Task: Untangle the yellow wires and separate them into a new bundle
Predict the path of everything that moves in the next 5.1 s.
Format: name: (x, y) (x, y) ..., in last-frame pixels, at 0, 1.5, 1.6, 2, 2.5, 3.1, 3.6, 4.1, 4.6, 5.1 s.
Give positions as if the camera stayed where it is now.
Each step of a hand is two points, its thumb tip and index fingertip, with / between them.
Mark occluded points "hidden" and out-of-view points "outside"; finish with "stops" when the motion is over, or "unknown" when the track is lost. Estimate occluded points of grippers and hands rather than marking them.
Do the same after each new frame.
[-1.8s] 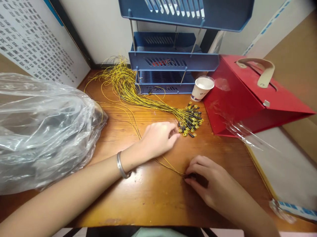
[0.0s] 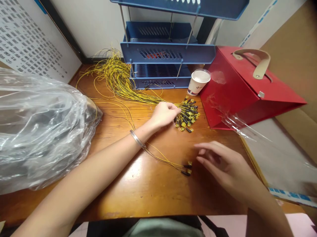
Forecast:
yellow earbud wire: (176, 112) (182, 119) (182, 119) (183, 127) (178, 134) (142, 137) (160, 145) (157, 160) (156, 155) (158, 146)
left hand: (181, 110)/(179, 115) (186, 113)/(178, 123) (187, 113)/(179, 123) (192, 118)/(185, 129) (170, 101)/(175, 107) (165, 86)/(170, 95) (189, 128)/(181, 147) (161, 105)/(155, 118) (164, 89)/(164, 90) (167, 96)/(161, 111)

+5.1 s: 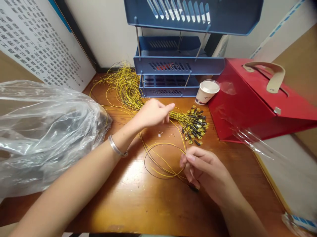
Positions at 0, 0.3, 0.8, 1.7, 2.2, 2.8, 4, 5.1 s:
bundle of yellow wires: (136, 102) (136, 102) (136, 102) (136, 102) (136, 105) (139, 104) (136, 104) (136, 108)
yellow earbud wire: (166, 158) (172, 171) (198, 154) (168, 170) (174, 165) (185, 161) hidden (181, 154)
left hand: (176, 107)/(169, 121) (167, 113)/(169, 119) (165, 102)/(166, 109) (175, 128)/(175, 143) (169, 97)/(172, 105) (165, 113)/(167, 122) (171, 112)/(168, 98) (158, 122)/(159, 129)
right hand: (186, 155)/(184, 166) (188, 168)/(191, 185) unknown

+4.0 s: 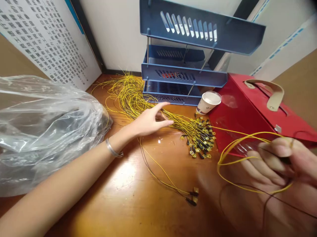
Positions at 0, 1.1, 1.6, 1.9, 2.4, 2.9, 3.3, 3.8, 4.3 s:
yellow earbud wire: hidden (182, 164) (190, 166) (194, 165) (181, 177) (180, 171) (183, 169) (186, 166) (189, 161)
left hand: (174, 120)/(172, 105) (161, 129)/(161, 136) (152, 120)/(157, 128) (164, 135)/(168, 147) (179, 149)/(176, 167) (171, 138)/(171, 154) (170, 123)/(173, 128) (177, 117)/(176, 122) (177, 122)/(177, 128)

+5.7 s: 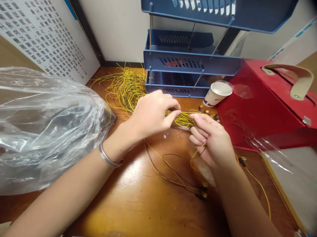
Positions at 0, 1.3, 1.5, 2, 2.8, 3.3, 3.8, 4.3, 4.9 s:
yellow earbud wire: (157, 153) (157, 153) (157, 153) (157, 153) (157, 154) (116, 179) (113, 180) (105, 167) (111, 179)
yellow earbud wire: (155, 168) (155, 168) (155, 168) (155, 168) (155, 171) (116, 190) (114, 192) (100, 171) (107, 178)
yellow earbud wire: (192, 161) (189, 157) (187, 155) (191, 159) (189, 158) (189, 161) (191, 163) (191, 158) (192, 161)
left hand: (179, 112)/(178, 113) (167, 112)/(166, 114) (165, 110)/(163, 110) (141, 100)/(138, 90) (159, 126)/(153, 131) (129, 132)/(123, 134) (138, 109)/(136, 109) (161, 187)/(156, 166) (164, 184)/(163, 182)
right hand: (192, 115)/(191, 117) (189, 118)/(190, 120) (187, 118)/(189, 121) (195, 115)/(196, 117) (196, 116)/(194, 119) (196, 118)/(194, 119) (196, 119)/(195, 120) (197, 117)/(198, 118) (196, 118)/(197, 120)

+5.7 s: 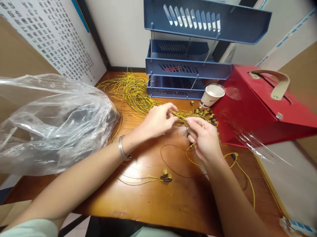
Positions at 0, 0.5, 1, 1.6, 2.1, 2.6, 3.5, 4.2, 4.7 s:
bundle of yellow wires: (144, 104) (144, 104) (137, 98) (140, 99) (139, 98) (138, 97) (134, 91) (138, 95) (139, 97)
yellow earbud wire: (187, 153) (186, 150) (185, 150) (186, 147) (187, 148) (187, 147) (190, 147) (187, 148) (189, 146)
left hand: (177, 117)/(178, 113) (173, 111)/(173, 111) (171, 115)/(172, 108) (172, 117)/(166, 123) (171, 114)/(173, 110) (169, 112)/(172, 100) (165, 106)/(164, 105) (170, 109)/(169, 110) (173, 109)/(172, 109)
right hand: (185, 119)/(187, 121) (185, 120)/(183, 121) (192, 118)/(192, 119) (190, 115)/(192, 119) (191, 116)/(192, 118) (190, 115)/(192, 118) (194, 114)/(196, 117) (186, 117)/(186, 120) (187, 116)/(187, 116)

